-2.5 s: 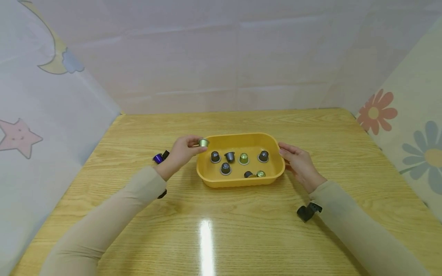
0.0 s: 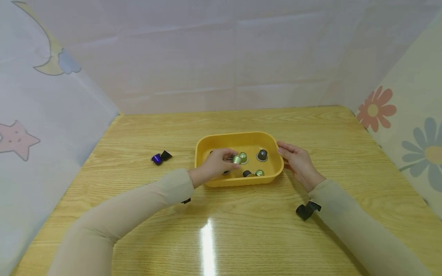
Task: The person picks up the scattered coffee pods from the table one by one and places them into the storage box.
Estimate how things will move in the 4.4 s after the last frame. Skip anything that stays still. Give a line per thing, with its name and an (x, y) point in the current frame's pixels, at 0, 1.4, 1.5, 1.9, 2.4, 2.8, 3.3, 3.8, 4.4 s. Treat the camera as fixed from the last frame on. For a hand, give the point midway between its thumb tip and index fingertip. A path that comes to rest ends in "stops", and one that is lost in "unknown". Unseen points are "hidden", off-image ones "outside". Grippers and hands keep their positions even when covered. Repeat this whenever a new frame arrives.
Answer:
light green metallic coffee pod: (237, 160) (236, 176) stops
left hand: (244, 161) (226, 152) (223, 151) (210, 147) (189, 144) (177, 144) (168, 146) (167, 149) (170, 150)

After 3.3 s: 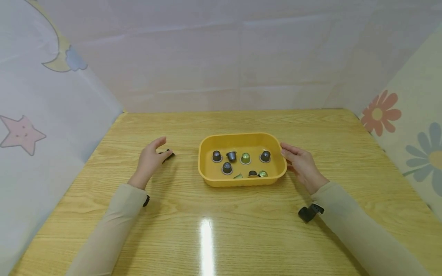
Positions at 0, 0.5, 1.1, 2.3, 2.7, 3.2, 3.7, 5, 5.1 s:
black coffee pod: (170, 155) (170, 155) (169, 154) (172, 151) (177, 152) (185, 154) (196, 155) (213, 173) (213, 173)
left hand: (171, 145) (171, 147) (173, 149) (177, 150) (181, 152) (191, 154) (202, 155) (169, 152) (168, 152)

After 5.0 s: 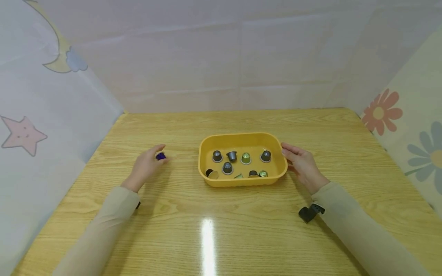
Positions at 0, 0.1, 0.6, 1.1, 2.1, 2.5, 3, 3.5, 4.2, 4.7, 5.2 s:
purple coffee pod: (161, 156) (161, 156) (161, 158) (162, 157) (165, 155) (172, 157) (180, 155) (190, 152) (205, 157) (219, 157) (229, 155)
left hand: (170, 152) (168, 152) (168, 156) (167, 156) (171, 154) (178, 155) (187, 154) (197, 151) (213, 157) (227, 157) (236, 156)

